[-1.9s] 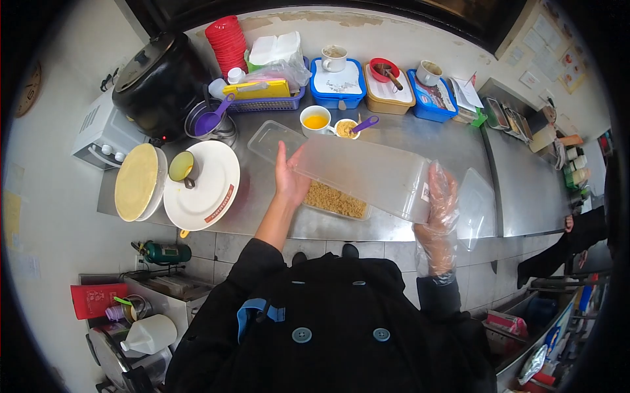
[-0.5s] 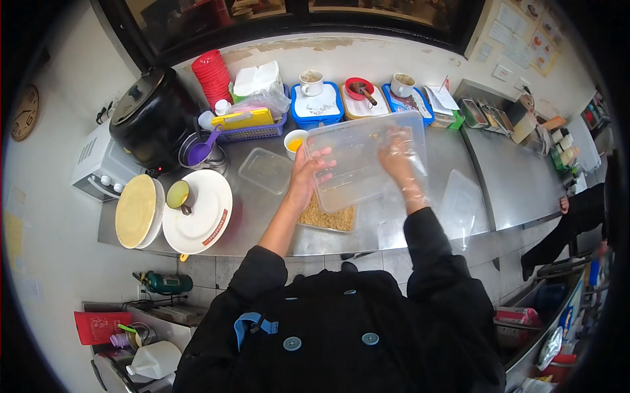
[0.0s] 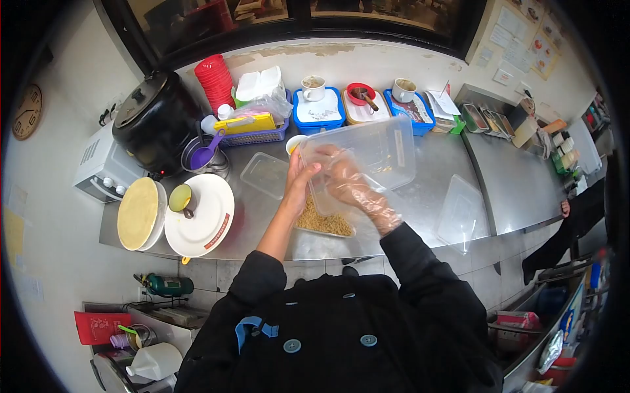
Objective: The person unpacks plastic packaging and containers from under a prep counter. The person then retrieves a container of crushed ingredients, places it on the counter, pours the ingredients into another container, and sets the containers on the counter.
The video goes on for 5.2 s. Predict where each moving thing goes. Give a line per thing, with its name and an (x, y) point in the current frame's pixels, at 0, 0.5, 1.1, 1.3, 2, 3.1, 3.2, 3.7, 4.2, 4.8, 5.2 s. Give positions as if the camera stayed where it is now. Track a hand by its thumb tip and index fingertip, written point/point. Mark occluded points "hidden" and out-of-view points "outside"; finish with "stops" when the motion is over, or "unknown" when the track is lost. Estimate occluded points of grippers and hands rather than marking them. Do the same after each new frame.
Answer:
large clear plastic tub: (358, 162) (326, 154) (354, 152) (347, 165) (343, 185) (415, 179) stops
small clear rectangular lid: (269, 174) (269, 174) (269, 174) (269, 174) (269, 174) (269, 174) (269, 174) (269, 174) (274, 178) (270, 188) (266, 174)
left hand: (316, 164)/(306, 141) (283, 167)/(278, 148) (269, 162)/(282, 144) (260, 165)/(297, 152) (262, 164)/(299, 153) (303, 216)/(300, 217) (302, 215)/(299, 216) (274, 189)/(276, 196) (272, 194)/(274, 201) (266, 203)/(267, 200) (267, 202)/(266, 197)
right hand: (334, 167)/(330, 146) (396, 141)/(405, 123) (414, 162)/(406, 114) (405, 184)/(391, 135) (409, 211)/(399, 161) (352, 214)/(353, 209) (343, 217)/(342, 212) (322, 209)/(324, 209) (312, 215)/(314, 211) (334, 223)/(331, 216) (351, 215)/(349, 209)

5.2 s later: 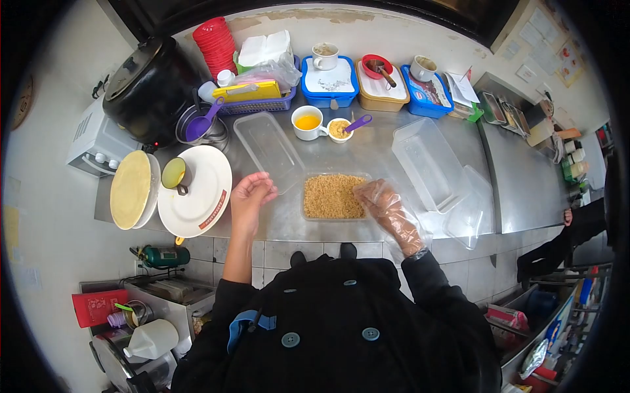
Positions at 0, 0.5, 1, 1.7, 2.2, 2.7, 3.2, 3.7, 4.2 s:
small clear container of golden crumbs: (336, 196) (336, 196) (338, 197) (342, 196) (337, 199) (369, 207) (383, 205) stops
small clear rectangular lid: (269, 152) (331, 161) (339, 195) (342, 190) (336, 193) (369, 202) (383, 202) stops
left hand: (269, 182)/(268, 175) (309, 203)/(310, 194) (318, 224)/(318, 219) (334, 204)/(322, 172) (285, 165)/(280, 147) (273, 141)/(277, 135) (317, 155)/(316, 155) (331, 178)/(331, 176) (304, 159)/(305, 156)
right hand: (360, 200)/(358, 193) (363, 201)/(363, 200) (376, 193)/(377, 187) (371, 184)/(377, 174) (368, 190)/(373, 194) (403, 209)/(404, 215) (416, 208)/(414, 215) stops

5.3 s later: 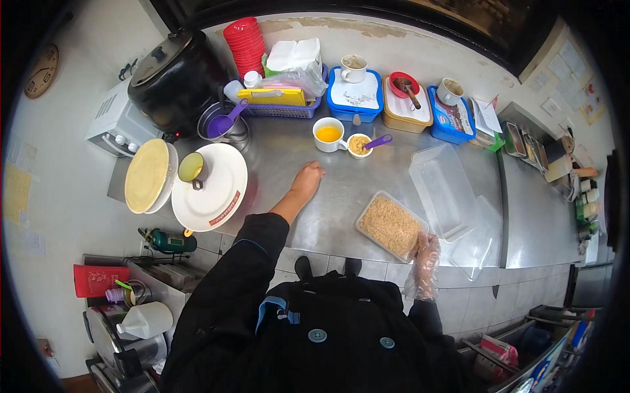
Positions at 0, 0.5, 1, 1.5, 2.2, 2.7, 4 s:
large clear plastic tub: (443, 193) (443, 193) (443, 193) (443, 193) (443, 193) (443, 193) (446, 171)
small clear container of golden crumbs: (391, 226) (346, 202) (281, 161) (276, 152) (277, 127) stops
small clear rectangular lid: (391, 225) (346, 201) (282, 157) (277, 150) (277, 125) stops
left hand: (320, 176)/(322, 174) (276, 237)/(279, 233) (247, 367)/(244, 364) (273, 383)/(269, 386) (252, 311)/(245, 307) (370, 220)/(369, 224) (286, 54)/(282, 53)
right hand: (422, 235)/(420, 240) (370, 222)/(382, 209) (311, 164)/(310, 165) (305, 159)/(313, 154) (359, 179)/(358, 171) (473, 271)/(472, 270) (475, 213)/(460, 186)

